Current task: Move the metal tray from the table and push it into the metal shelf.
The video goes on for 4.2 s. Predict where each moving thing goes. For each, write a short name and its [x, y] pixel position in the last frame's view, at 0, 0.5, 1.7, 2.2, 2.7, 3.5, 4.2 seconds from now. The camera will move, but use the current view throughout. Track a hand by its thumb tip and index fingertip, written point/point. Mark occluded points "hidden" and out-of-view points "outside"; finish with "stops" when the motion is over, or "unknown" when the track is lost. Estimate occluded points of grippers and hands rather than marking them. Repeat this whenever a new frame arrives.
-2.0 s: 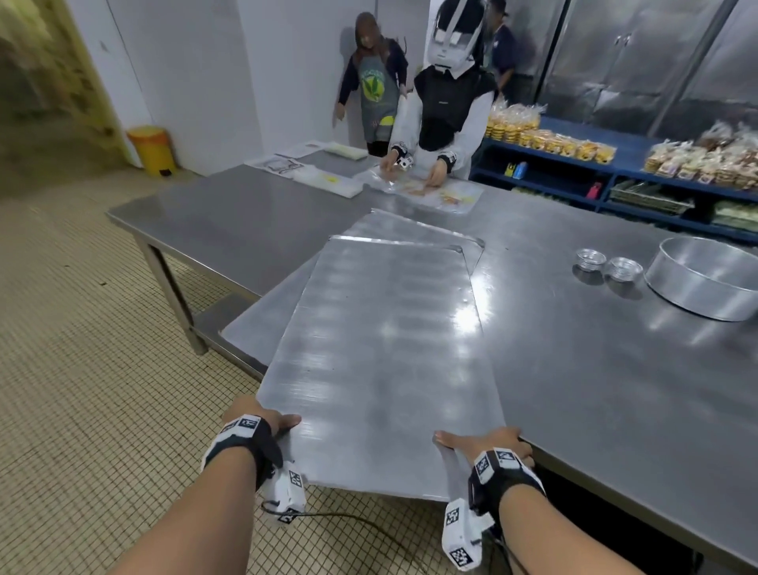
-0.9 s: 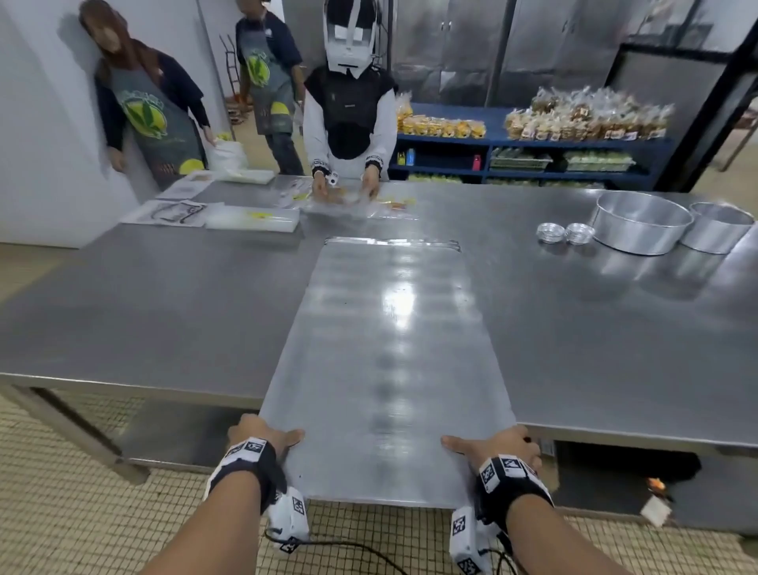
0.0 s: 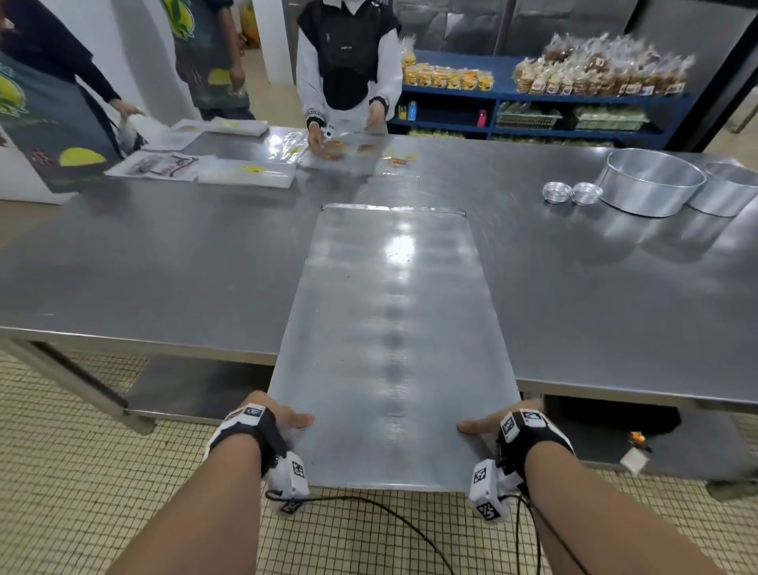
large flat metal tray: [394, 326] [400, 373] [517, 408] outside outside outside outside
left hand: [319, 420]/[284, 420] [321, 431]/[279, 440] [423, 391]/[387, 385] [646, 429]/[590, 403] outside outside outside
right hand: [453, 433]/[514, 422] [475, 434]/[508, 446] [636, 472]/[671, 494] outside unknown

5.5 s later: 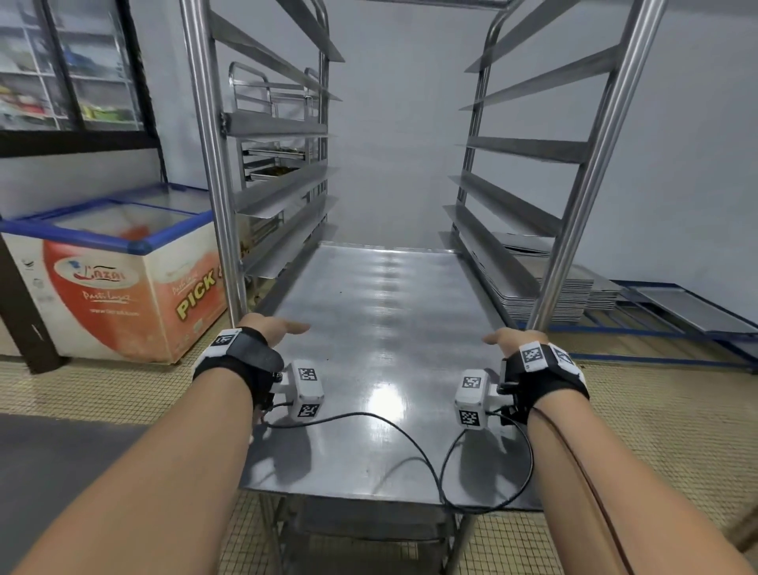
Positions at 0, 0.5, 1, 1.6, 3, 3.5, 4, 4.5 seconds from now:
large flat metal tray: [388, 334] [375, 346] [384, 337] [389, 291] [393, 259] stops
tall metal tray rack: [388, 267] [388, 267] [388, 267] [388, 267] [388, 267] [393, 247] [395, 236] [389, 216]
left hand: [308, 326]/[268, 330] [348, 432]/[314, 380] [292, 471]/[330, 412] [321, 383]/[346, 349] [331, 286]/[326, 273] [245, 218]/[225, 217] [253, 207]/[239, 210] [274, 195]/[262, 197]
right hand: [489, 344]/[511, 348] [412, 414]/[445, 382] [442, 484]/[422, 421] [431, 392]/[417, 357] [442, 290]/[454, 291] [547, 242]/[569, 245] [545, 236]/[555, 242] [506, 217]/[516, 221]

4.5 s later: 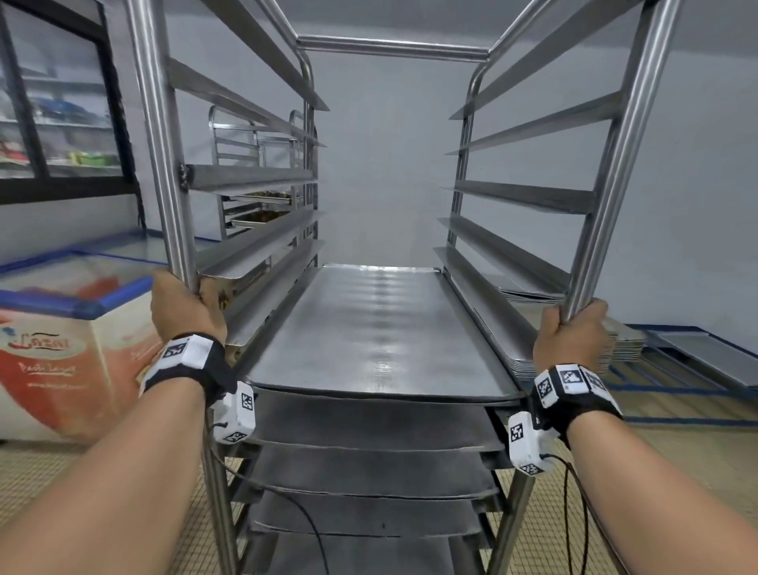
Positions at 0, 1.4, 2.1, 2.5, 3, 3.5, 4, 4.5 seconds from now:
tall metal tray rack: [381, 299] [372, 256] [405, 244] [410, 237] [408, 229] [401, 221] [394, 216] [389, 211]
left hand: [199, 280]/[182, 284] [269, 235]/[258, 236] [316, 227]/[303, 226] [334, 221]/[323, 223] [344, 215]/[334, 218] [341, 213]/[334, 212] [342, 208]/[335, 207] [340, 203]/[335, 203]
right hand: [562, 307]/[578, 313] [492, 259]/[503, 264] [496, 245]/[504, 247] [493, 238]/[501, 239] [480, 230]/[487, 231] [465, 225]/[470, 225] [452, 218]/[456, 218] [440, 213]/[444, 213]

